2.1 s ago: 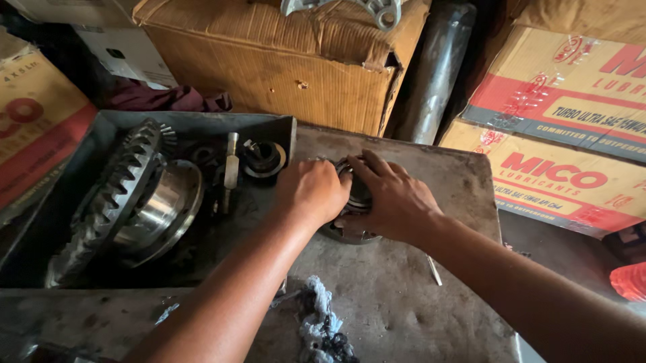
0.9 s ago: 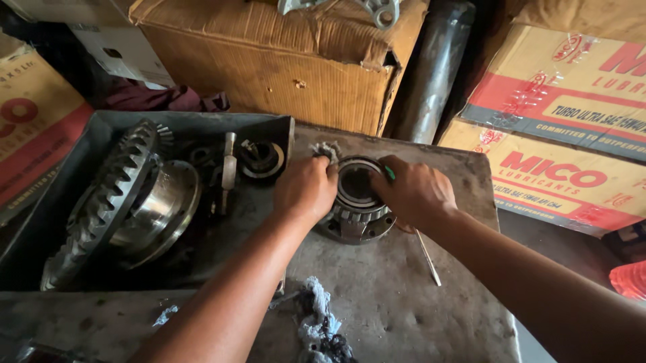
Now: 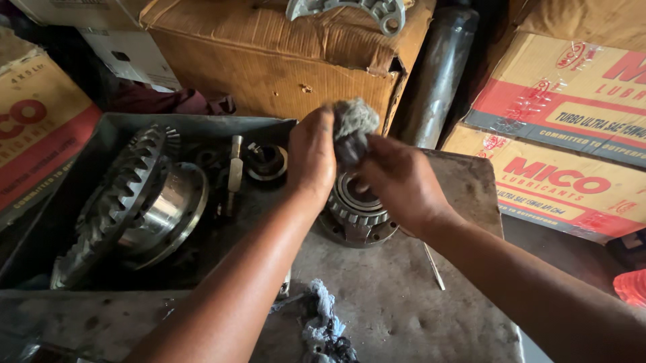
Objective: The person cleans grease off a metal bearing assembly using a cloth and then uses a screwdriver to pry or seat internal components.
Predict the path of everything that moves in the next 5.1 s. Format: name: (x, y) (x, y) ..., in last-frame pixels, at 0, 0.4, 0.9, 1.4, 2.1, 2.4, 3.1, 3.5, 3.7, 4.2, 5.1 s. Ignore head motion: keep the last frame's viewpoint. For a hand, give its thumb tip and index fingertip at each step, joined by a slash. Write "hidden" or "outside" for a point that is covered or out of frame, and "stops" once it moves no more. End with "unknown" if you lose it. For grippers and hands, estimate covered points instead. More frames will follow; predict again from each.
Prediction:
greasy grey cloth rag: (352, 127) (366, 136) (383, 146) (387, 164) (395, 172) (387, 165) (387, 168) (385, 170) (385, 178) (390, 172) (394, 176)
left hand: (329, 104)/(344, 122) (370, 149)/(375, 152) (364, 165)/(354, 144) (348, 179)/(331, 167) (349, 180)/(328, 168) (354, 173)/(327, 181) (352, 178)/(335, 164) (348, 179)/(334, 171) (347, 180)/(331, 170) (349, 179)/(331, 168) (354, 180)/(327, 183)
right hand: (360, 166)/(351, 145) (377, 137)/(377, 132) (392, 148)/(387, 137) (390, 168)/(395, 182) (377, 189)/(403, 206) (376, 174)/(387, 171) (388, 175)/(394, 176) (380, 180)/(389, 178) (377, 194)/(395, 196) (383, 180)/(399, 188) (383, 190)/(406, 191)

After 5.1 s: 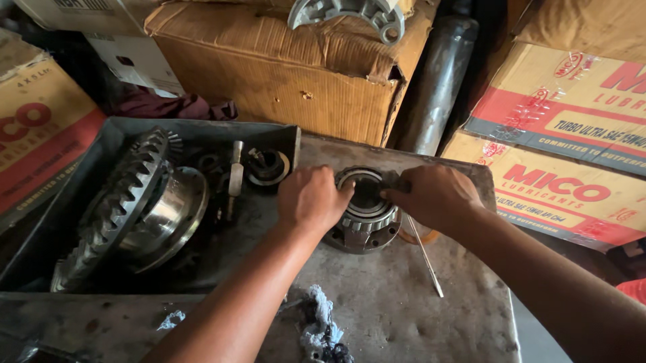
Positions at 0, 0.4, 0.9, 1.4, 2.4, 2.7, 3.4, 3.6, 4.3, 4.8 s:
greasy grey cloth rag: (396, 182) (392, 179) (393, 179) (390, 177) (396, 189) (395, 184) (387, 178) (391, 191) (379, 180) (414, 228)
left hand: (356, 185)/(329, 188) (357, 184)/(328, 192) (365, 197)/(336, 203) (354, 193)/(330, 186) (363, 200)/(327, 206) (353, 183)/(330, 170) (351, 185)/(334, 177) stops
right hand: (384, 196)/(407, 197) (385, 194)/(405, 196) (385, 195)/(404, 195) (383, 189)/(397, 191) (392, 190)/(407, 207) (390, 190)/(404, 202) (388, 180)/(398, 191) (398, 202)/(399, 201) (392, 186)/(387, 176) (397, 192)/(407, 196)

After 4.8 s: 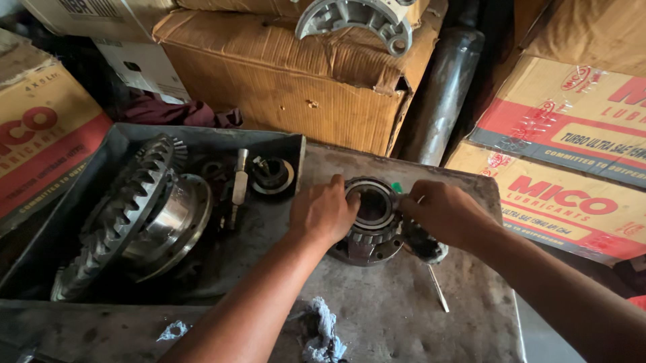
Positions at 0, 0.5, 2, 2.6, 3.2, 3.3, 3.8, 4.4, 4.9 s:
greasy grey cloth rag: (420, 240) (365, 230) (376, 220) (390, 213) (394, 201) (396, 200) (403, 175) (406, 201) (403, 187)
right hand: (403, 203)/(414, 207) (359, 242)/(354, 219) (373, 236)/(372, 216) (387, 230)/(390, 208) (388, 211)/(395, 196) (388, 209)/(400, 193) (394, 174)/(406, 174) (400, 202)/(406, 207) (390, 202)/(403, 189)

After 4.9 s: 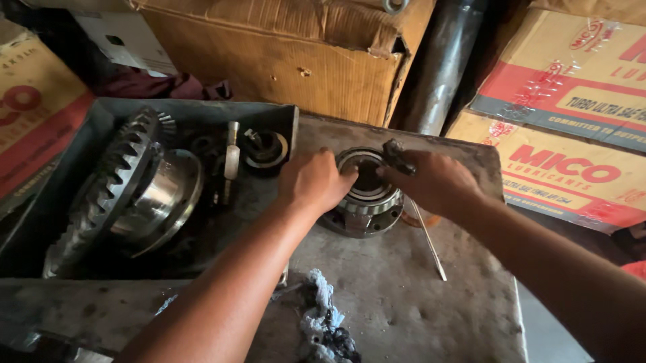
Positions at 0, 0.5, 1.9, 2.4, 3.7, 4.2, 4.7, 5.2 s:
greasy grey cloth rag: (397, 158) (394, 156) (387, 152) (344, 152) (383, 159) (352, 120) (358, 90) (374, 146)
tapered roller bearing assembly: (366, 191) (366, 192) (365, 190) (363, 196) (364, 192) (363, 207) (363, 207) (368, 194)
left hand: (356, 173)/(329, 167) (356, 173)/(324, 177) (353, 168)/(333, 157) (350, 164)/(335, 159) (354, 168)/(336, 157) (369, 149)/(357, 142) (386, 122)/(365, 104) (358, 171)/(339, 158)
right hand: (384, 174)/(397, 162) (385, 169)/(394, 166) (393, 162)/(397, 164) (345, 147)/(341, 139) (386, 166)/(394, 164) (334, 146)/(352, 125) (365, 93)/(346, 104) (364, 162)/(383, 131)

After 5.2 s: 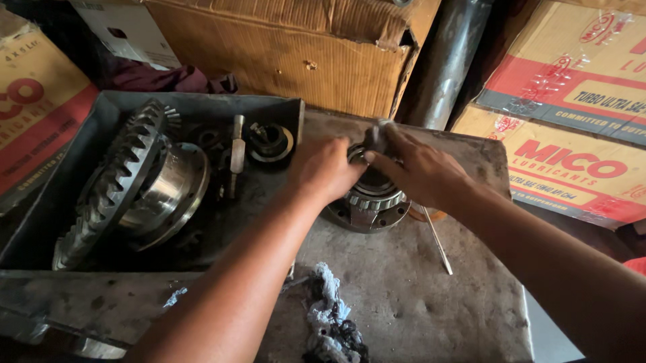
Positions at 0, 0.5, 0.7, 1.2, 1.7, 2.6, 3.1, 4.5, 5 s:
greasy grey cloth rag: (380, 139) (372, 149) (371, 156) (389, 152) (383, 155) (379, 152) (381, 149) (435, 186) (436, 192)
left hand: (364, 165)/(345, 152) (362, 166)/(354, 148) (363, 163)/(353, 147) (362, 161)/(353, 137) (358, 161)/(349, 143) (357, 150)/(342, 159) (357, 150)/(342, 157) (348, 147)/(342, 150) (350, 148)/(334, 156)
right hand: (370, 156)/(389, 124) (381, 141)/(384, 130) (380, 148)/(373, 148) (380, 146)/(383, 140) (379, 143)/(384, 142) (374, 163)/(379, 144) (389, 149)/(383, 144) (420, 182)/(415, 169) (396, 149)/(395, 160)

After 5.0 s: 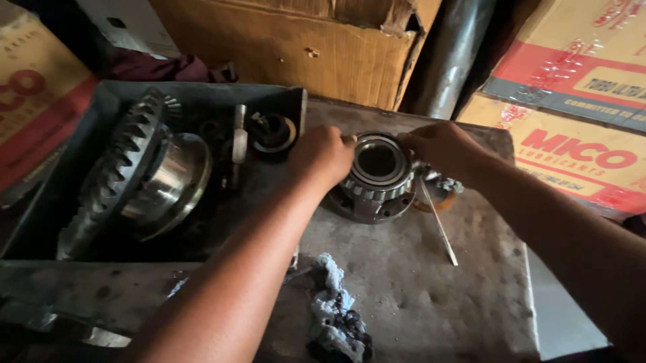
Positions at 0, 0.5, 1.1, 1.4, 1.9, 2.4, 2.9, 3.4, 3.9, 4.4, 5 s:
greasy grey cloth rag: (440, 179) (440, 179) (440, 179) (440, 179) (437, 183) (432, 177) (465, 169) (459, 178) stops
green-handled screwdriver: (433, 208) (433, 208) (433, 208) (433, 208) (433, 208) (433, 208) (433, 208) (437, 194) (446, 124) hidden (430, 31)
right hand: (402, 137)/(401, 149) (405, 140)/(404, 153) (402, 141)/(399, 147) (402, 141)/(397, 146) (438, 166)/(445, 170) (431, 201)/(436, 188) (470, 165)/(467, 148) (415, 164)/(423, 178) (434, 109)/(433, 121) (408, 46)/(414, 62) (381, 82)/(390, 77)

